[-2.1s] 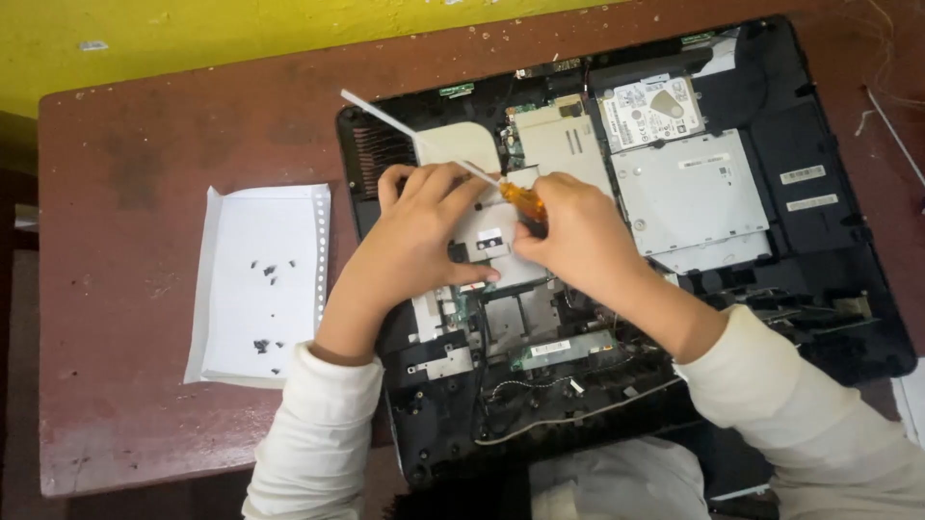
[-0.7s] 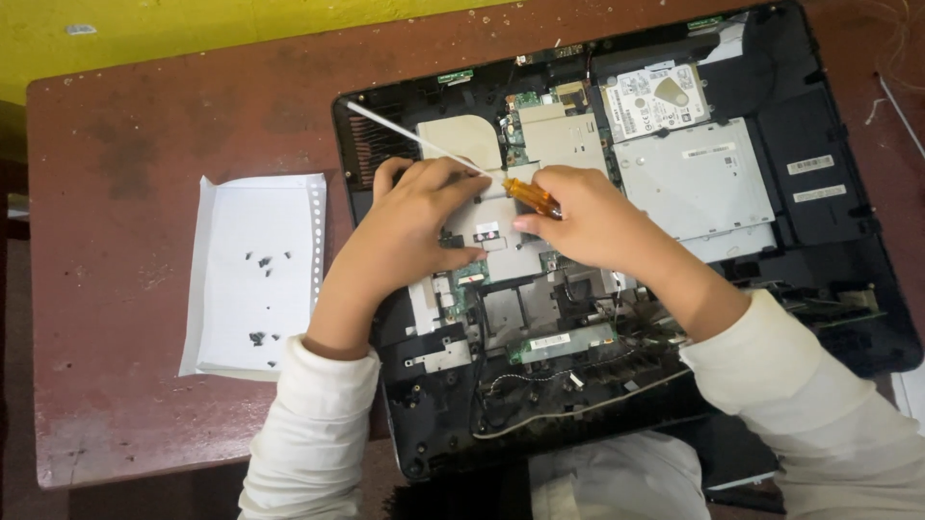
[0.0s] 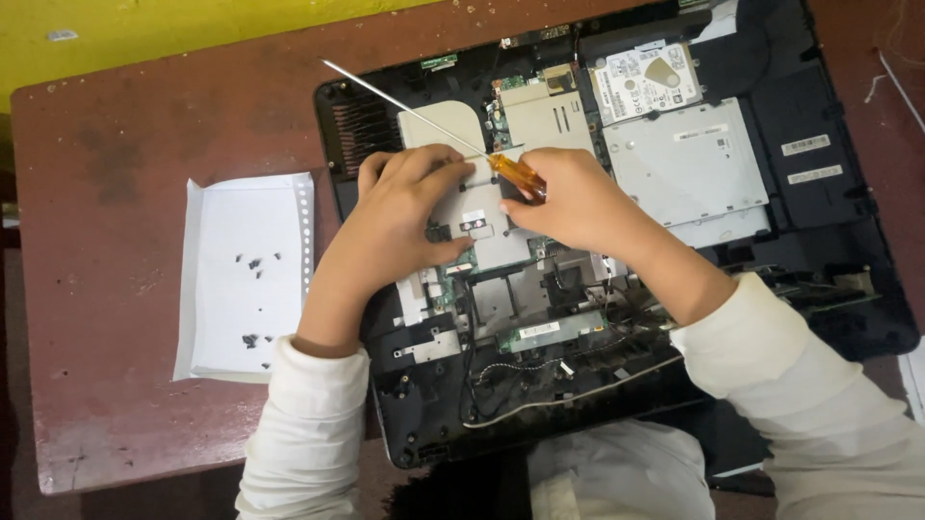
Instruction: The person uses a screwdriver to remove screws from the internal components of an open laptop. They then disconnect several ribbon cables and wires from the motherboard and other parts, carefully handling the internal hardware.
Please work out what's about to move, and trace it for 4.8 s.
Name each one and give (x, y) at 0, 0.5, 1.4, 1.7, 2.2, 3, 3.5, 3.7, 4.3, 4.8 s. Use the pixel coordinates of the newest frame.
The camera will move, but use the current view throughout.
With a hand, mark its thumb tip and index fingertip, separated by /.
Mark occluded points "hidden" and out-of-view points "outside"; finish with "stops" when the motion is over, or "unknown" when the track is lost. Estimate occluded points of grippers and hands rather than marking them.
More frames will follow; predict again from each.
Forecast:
screwdriver with translucent amber handle: (494, 162) (492, 163) (688, 180) (758, 186) (681, 182) (641, 158) (587, 173) (577, 164) (580, 173) (578, 132)
left hand: (464, 250)/(467, 173) (465, 254)/(466, 172) (487, 263)/(487, 178) (486, 261)/(488, 176) (487, 260)/(489, 176) (488, 261)/(490, 177) (482, 260)/(491, 178) (545, 245)/(533, 131) (572, 170)/(601, 200) (570, 176)/(589, 177)
right hand: (512, 205)/(535, 201) (501, 207)/(521, 198) outside/(910, 149) (886, 195)/(823, 162) (752, 148)/(846, 74) (762, 114)/(754, 35) (528, 178)/(688, 132) (493, 90)/(714, 129) (685, 103)/(667, 145) (530, 131)/(676, 86)

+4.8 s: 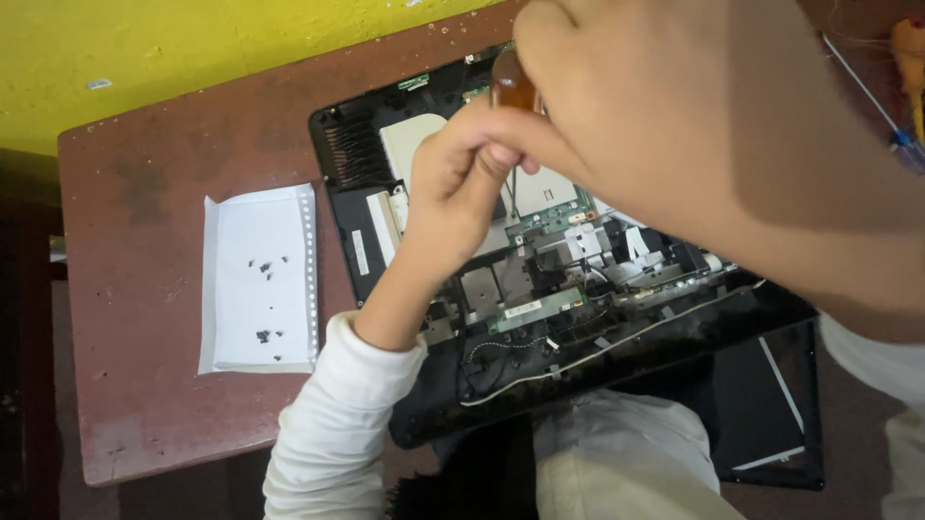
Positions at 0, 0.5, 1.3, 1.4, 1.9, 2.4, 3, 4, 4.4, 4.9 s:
screwdriver with translucent amber handle: (513, 116) (533, 117) (535, 153) (532, 148) (531, 146) (527, 129) (538, 122) (531, 167) (485, 156) (494, 147)
left hand: (501, 147)/(531, 154) (529, 164)/(555, 164) (515, 146)/(555, 174) (507, 154)/(538, 116) (519, 152)/(541, 177) (520, 143)/(538, 155) (535, 171)/(570, 173) (505, 173)/(487, 207) (476, 172)/(488, 193) (469, 168)/(477, 193)
right hand: (478, 121)/(589, 71) (512, 104)/(603, 90) (632, 109)/(538, 114) (642, 83)/(601, 105) (632, 114)/(584, 130) (530, 130)/(588, 68) (518, 119)/(611, 87) (469, 161)/(604, 157) (427, 163)/(563, 155) (444, 160)/(563, 143)

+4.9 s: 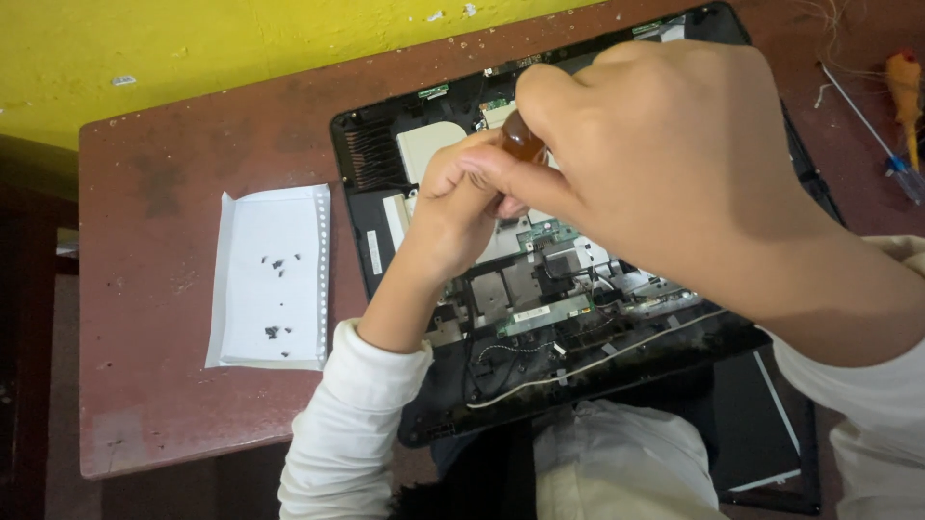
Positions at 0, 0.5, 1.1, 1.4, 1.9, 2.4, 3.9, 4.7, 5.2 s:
screwdriver with translucent amber handle: (520, 147) (525, 144) (518, 118) (497, 159) (506, 133) hidden (508, 151) (499, 168) (496, 176)
left hand: (498, 164)/(500, 191) (503, 159)/(508, 190) (495, 139)/(524, 171) (486, 152)/(500, 191) (518, 178)/(517, 180) (456, 182)/(500, 166) (500, 162)/(527, 199) (490, 153)/(507, 190) (478, 160)/(512, 201)
right hand: (470, 158)/(586, 146) (476, 154)/(589, 144) (493, 119)/(578, 119) (552, 159)/(481, 122) (487, 139)/(587, 120) (481, 143)/(520, 142) (595, 131)/(512, 128) (514, 149)/(537, 136) (595, 138)/(501, 169)

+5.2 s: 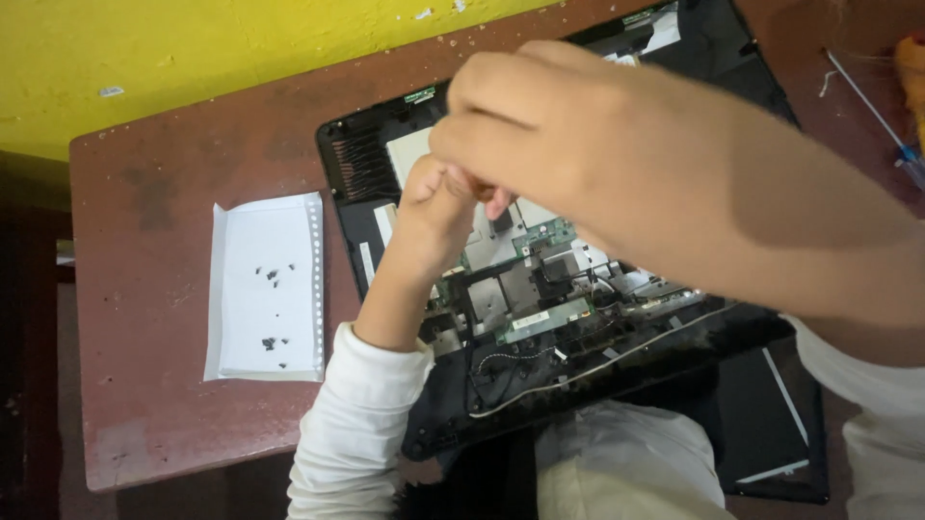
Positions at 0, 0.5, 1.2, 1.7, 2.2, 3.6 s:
screwdriver with translucent amber handle: (480, 185) (470, 161) (467, 172) (465, 180) (630, 104) (668, 226)
left hand: (461, 169)/(500, 207) (472, 174)/(490, 201) (482, 195)/(480, 227) (420, 144)/(465, 160) (507, 211)/(452, 156) (515, 230)/(465, 207)
right hand: (581, 144)/(482, 181) (495, 162)/(446, 110) (446, 172)/(544, 173) (444, 256)/(431, 182) (703, 32)/(664, 87) (689, 216)/(731, 254)

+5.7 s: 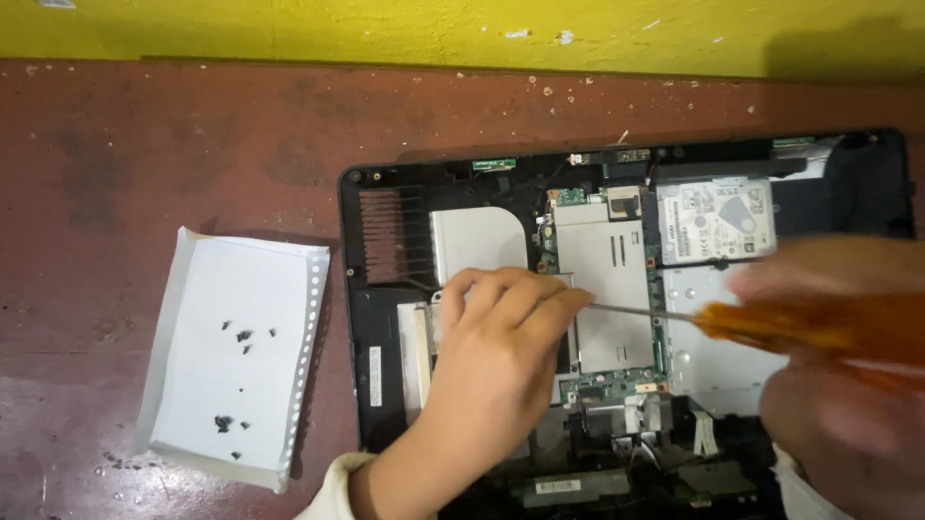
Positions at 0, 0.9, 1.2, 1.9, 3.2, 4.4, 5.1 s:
screwdriver with translucent amber handle: (715, 321) (652, 333) (613, 323) (620, 314) (619, 346) (621, 313) (642, 314)
left hand: (534, 327)/(583, 296) (569, 322)/(587, 329) (559, 322)/(573, 328) (541, 316)/(567, 325) (548, 321)/(580, 328) (527, 319)/(575, 312) (528, 326)/(583, 318)
right hand: (843, 337)/(751, 279) (773, 393)/(755, 384) (709, 449)/(661, 271) (748, 398)/(734, 389) (886, 426)/(651, 417) (811, 381)/(705, 336) (604, 324)/(846, 400)

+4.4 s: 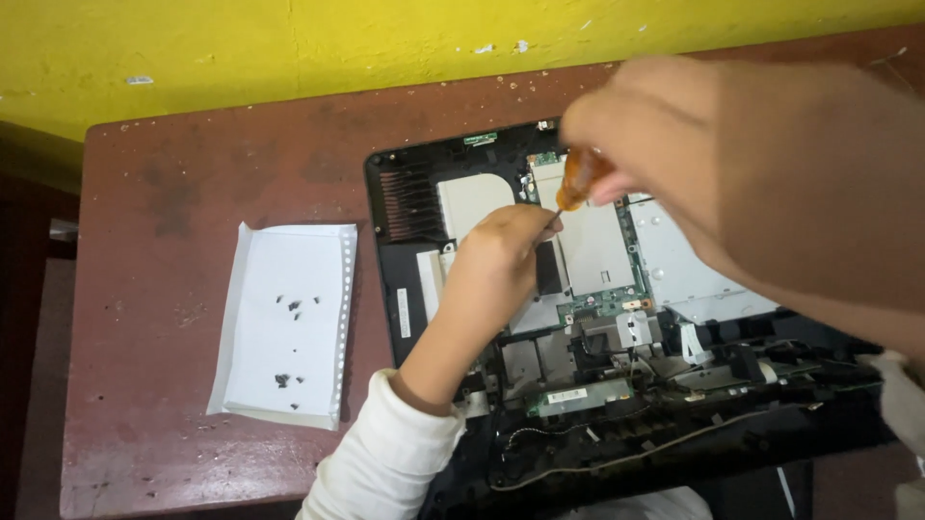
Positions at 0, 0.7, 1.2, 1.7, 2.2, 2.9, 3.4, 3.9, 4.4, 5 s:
screwdriver with translucent amber handle: (572, 194) (590, 196) (598, 196) outside outside (914, 283) outside outside outside outside
opened black laptop: (619, 295) (619, 295) (619, 295) (619, 295) (619, 295) (644, 309) (646, 332) stops
thin multicolored wire cable with white connectors: hidden hidden hidden (924, 119) (924, 119) (924, 119) (878, 123) outside outside (852, 447)
left hand: (517, 242)/(552, 227) (519, 248)/(559, 231) (520, 252)/(563, 232) (610, 293)/(578, 210) (599, 292)/(573, 221) (595, 287)/(568, 219) (570, 300)/(561, 235) (524, 231)/(536, 207) outside/(791, 380) (584, 425)/(571, 435)
right hand: (670, 166)/(598, 148) (549, 181)/(703, 184) (561, 126)/(690, 175) outside outside (893, 312)/(896, 303) outside outside outside outside

